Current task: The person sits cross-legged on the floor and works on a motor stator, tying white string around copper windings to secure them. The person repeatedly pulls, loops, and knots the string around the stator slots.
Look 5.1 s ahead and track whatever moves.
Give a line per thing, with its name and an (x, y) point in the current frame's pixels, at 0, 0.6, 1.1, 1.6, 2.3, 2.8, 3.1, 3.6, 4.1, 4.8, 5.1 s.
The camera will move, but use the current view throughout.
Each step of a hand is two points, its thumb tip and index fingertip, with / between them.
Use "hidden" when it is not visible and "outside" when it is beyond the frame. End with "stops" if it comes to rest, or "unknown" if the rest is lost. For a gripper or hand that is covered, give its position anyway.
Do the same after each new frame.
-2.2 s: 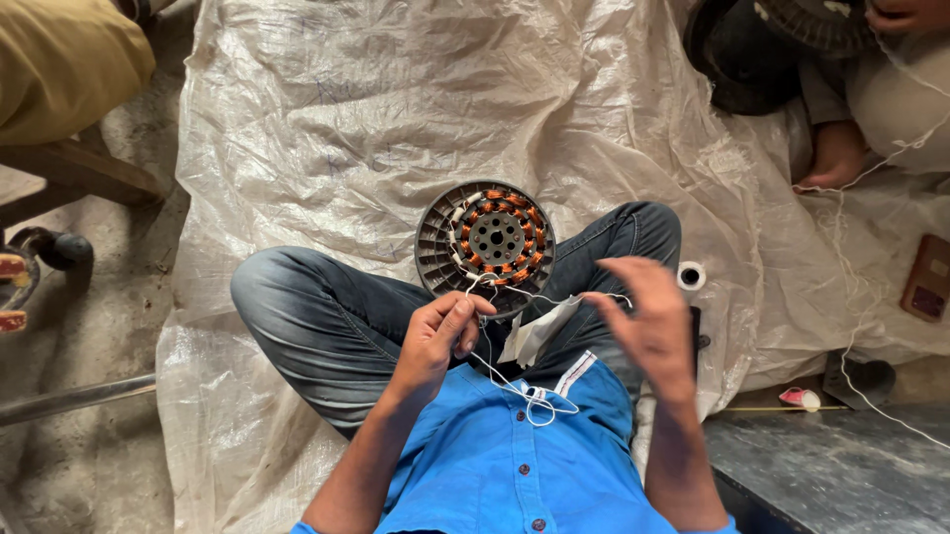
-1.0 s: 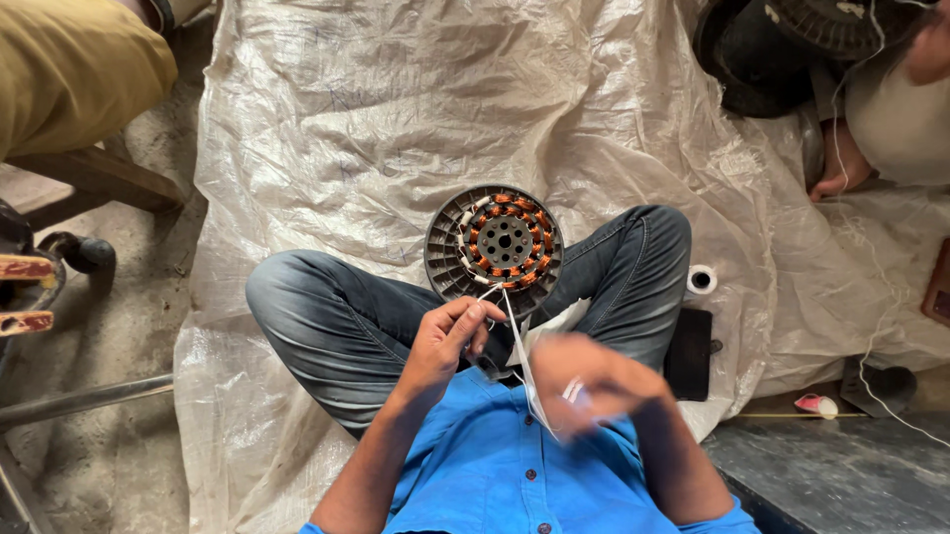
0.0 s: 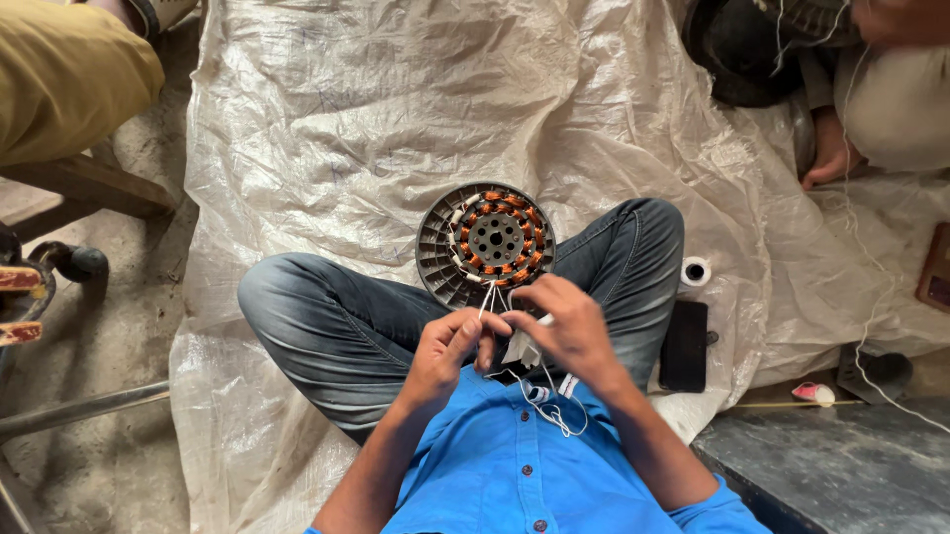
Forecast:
white string: (527, 378) (543, 378) (504, 293) (501, 290) (497, 287) (502, 298) (504, 305) (542, 375) (527, 367) (524, 338) (528, 341)
left hand: (474, 324)/(504, 333) (489, 315)/(516, 302) (477, 271)/(490, 268) (488, 283)/(481, 268) (490, 293)/(486, 278) (492, 299)/(495, 281) (490, 289)/(491, 270) (488, 289)/(491, 270) (486, 289)/(491, 272) (467, 287)/(488, 269) (471, 286)/(489, 269)
right hand: (512, 317)/(524, 301) (565, 310)/(566, 294) (501, 309)/(496, 295) (507, 308)/(509, 297) (494, 260)/(496, 252) (497, 247)/(498, 234) (507, 283)/(519, 272) (605, 432)/(602, 428) (504, 311)/(509, 302) (543, 340)/(540, 349) (527, 355)/(534, 360)

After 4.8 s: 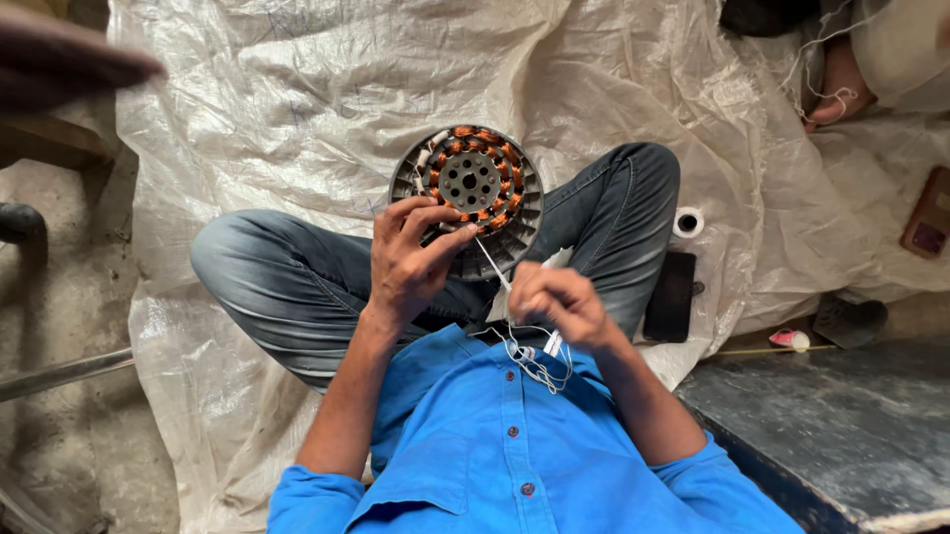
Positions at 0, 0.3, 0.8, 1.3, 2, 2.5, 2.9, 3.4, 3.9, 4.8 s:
white string: (514, 304) (518, 307) (499, 322) (478, 327) (494, 326) (502, 297) (500, 310) (506, 303) (500, 290) (505, 302)
thin wire lacing needle: hidden hidden hidden hidden (532, 299) (568, 241) (506, 297) (514, 291) (507, 282) (518, 293)
left hand: (452, 249)/(475, 230) (456, 248)/(476, 230) (486, 345)/(497, 333) (457, 358)/(470, 343) (479, 298)/(476, 273) (492, 302)/(489, 294) (496, 311)/(495, 310) (497, 308)/(505, 300) (496, 292)/(486, 286) (502, 316)/(506, 316)
right hand: (534, 307)/(531, 316) (517, 323)/(524, 327) (518, 300)/(518, 300) (482, 320)/(476, 311) (556, 323)/(551, 309) (578, 262)/(564, 241) (514, 304)/(513, 289) (522, 298)/(524, 287) (520, 290)/(518, 282) (530, 301)/(527, 290)

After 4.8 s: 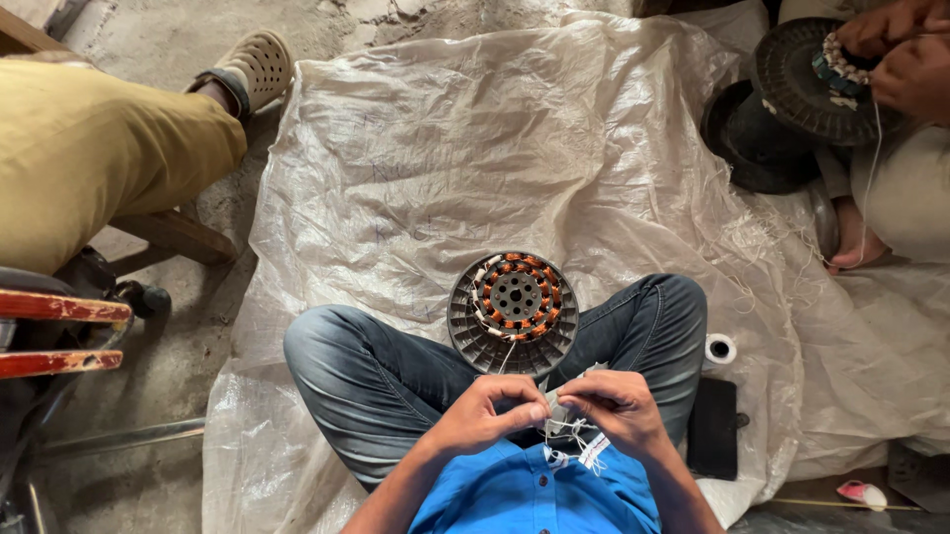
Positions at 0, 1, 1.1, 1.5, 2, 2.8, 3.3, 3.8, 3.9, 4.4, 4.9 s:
thin wire lacing needle: (554, 396) (553, 385) (551, 380) (566, 375) (564, 372) (559, 365) (540, 373) (541, 376) (539, 374) (542, 357) (526, 319)
left hand: (538, 415)/(543, 417) (522, 374)/(519, 374) (510, 359)/(511, 362) (326, 198)/(308, 177) outside (408, 271)/(410, 261) (510, 386)/(513, 380) (523, 381)/(530, 381) (526, 384)/(533, 383) (518, 375)/(518, 365) (501, 358)/(497, 349)
right hand: (565, 405)/(563, 394) (565, 395)/(564, 383) (567, 392)/(566, 381) (579, 382)/(577, 371) (576, 382)/(573, 372) (565, 376)/(564, 366) (550, 378)/(554, 368) (562, 385)/(564, 380) (561, 380)/(562, 374) (558, 358)/(562, 354) (535, 322)/(537, 318)

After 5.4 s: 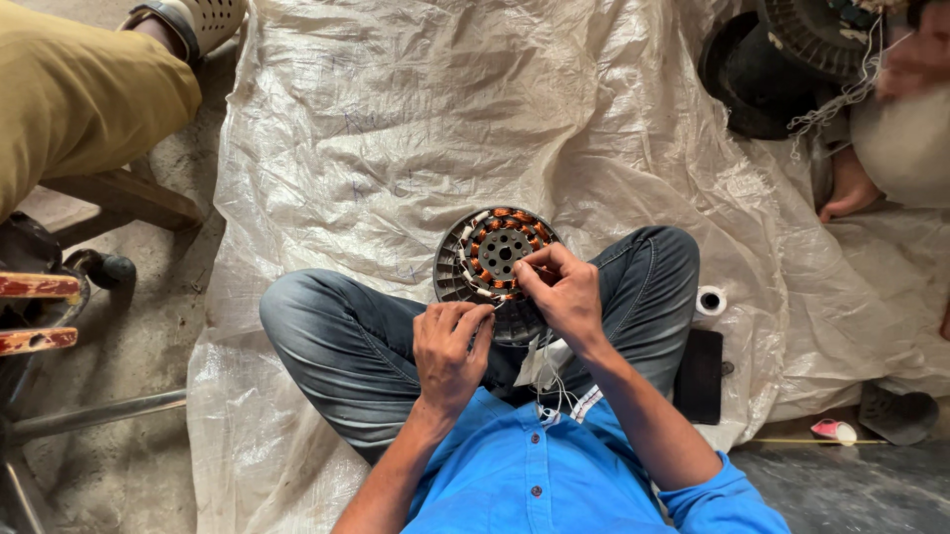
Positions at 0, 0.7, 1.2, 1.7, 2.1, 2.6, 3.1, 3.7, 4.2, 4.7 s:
white string: (542, 356) (545, 366) (546, 365) (544, 366) (532, 358) (485, 355) (524, 309) (508, 333) (532, 381) (493, 326)
thin wire lacing needle: (512, 276) (508, 287) (509, 288) (507, 292) (505, 323) hidden hidden hidden hidden hidden
left hand: (491, 319)/(487, 305) (506, 321)/(509, 303) (504, 323)/(515, 306) (506, 320)/(510, 308) (516, 347)/(512, 338) (542, 415)/(553, 412) (476, 336)/(497, 342) (465, 327)/(491, 332) (471, 322)/(494, 327) (489, 350)/(507, 355)
right hand: (521, 265)/(522, 265) (513, 282)/(515, 270) (514, 284)/(517, 273) (514, 286)/(517, 274) (513, 332)/(514, 313) (536, 416)/(534, 392) (715, 329)/(709, 333) (537, 317)/(553, 301) (620, 450)/(595, 446) (511, 338)/(517, 321)

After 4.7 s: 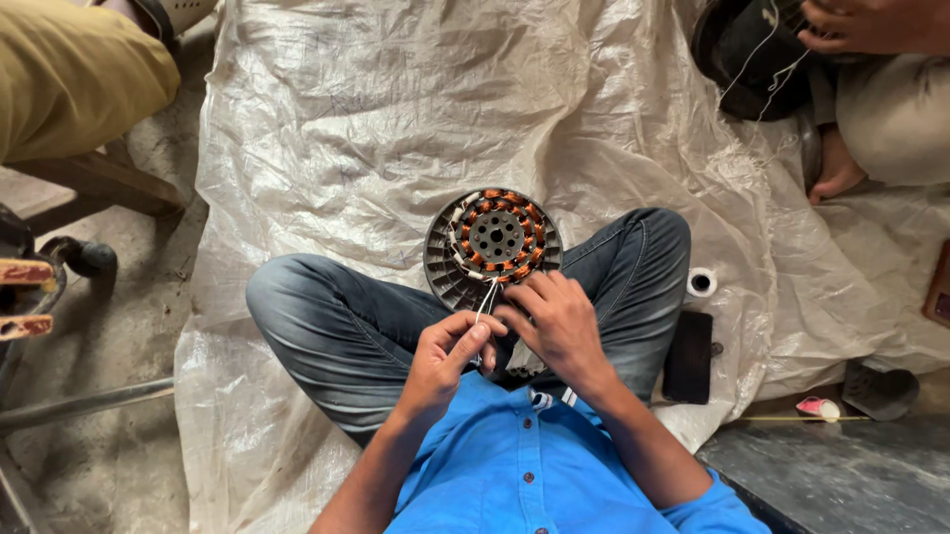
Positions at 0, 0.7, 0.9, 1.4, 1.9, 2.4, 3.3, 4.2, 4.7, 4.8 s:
white string: (487, 304) (488, 300) (537, 361) (496, 326) (549, 364) (506, 317) (509, 296) (503, 275) (531, 388) (533, 374)
left hand: (483, 328)/(502, 333) (477, 339)/(504, 339) (483, 342)/(509, 339) (499, 354)/(527, 360) (498, 335)/(513, 325) (485, 304)/(513, 296) (491, 290)/(489, 273) stops
right hand: (506, 316)/(512, 299) (505, 321)/(509, 311) (601, 442)/(584, 427) (497, 310)/(506, 299) (664, 485)/(664, 471) (512, 315)/(507, 299) (504, 282)/(501, 272) (506, 290)/(518, 283) (529, 340)/(539, 327) (511, 310)/(526, 297)

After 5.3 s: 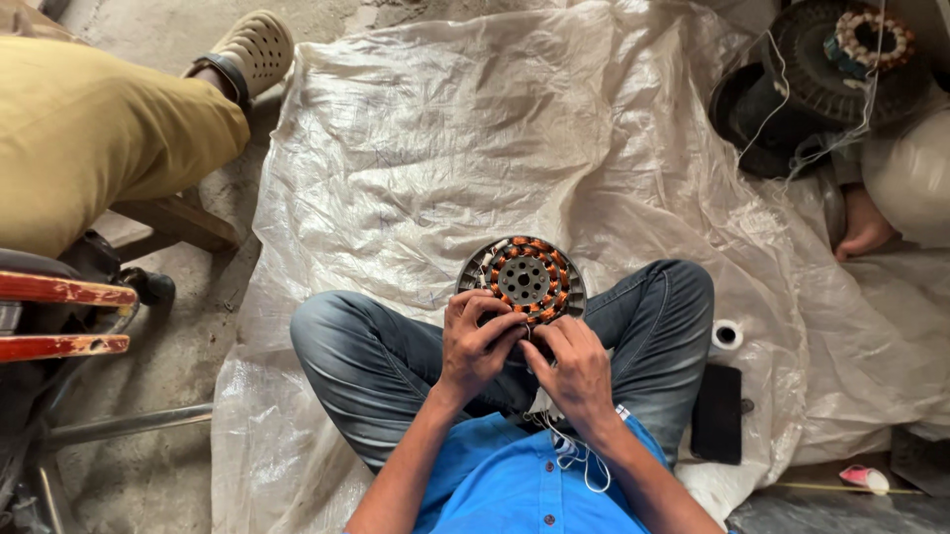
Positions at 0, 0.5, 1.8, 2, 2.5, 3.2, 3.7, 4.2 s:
white string: (557, 423) (560, 384) (537, 379) (565, 395) (591, 371) (475, 327) (465, 355) (434, 337)
left hand: (521, 332)/(520, 315) (517, 329)/(516, 318) (516, 333)/(516, 323) (523, 355)/(526, 336) (526, 404)/(527, 385) (385, 320)/(368, 306) (497, 397)/(499, 397) (515, 386)/(500, 344)
right hand: (525, 345)/(534, 334) (552, 364)/(544, 363) (542, 392)/(528, 389) (566, 404)/(552, 402) (667, 358)/(653, 352) (617, 330)/(616, 320) (561, 387)/(561, 373) (558, 387)/(560, 378)

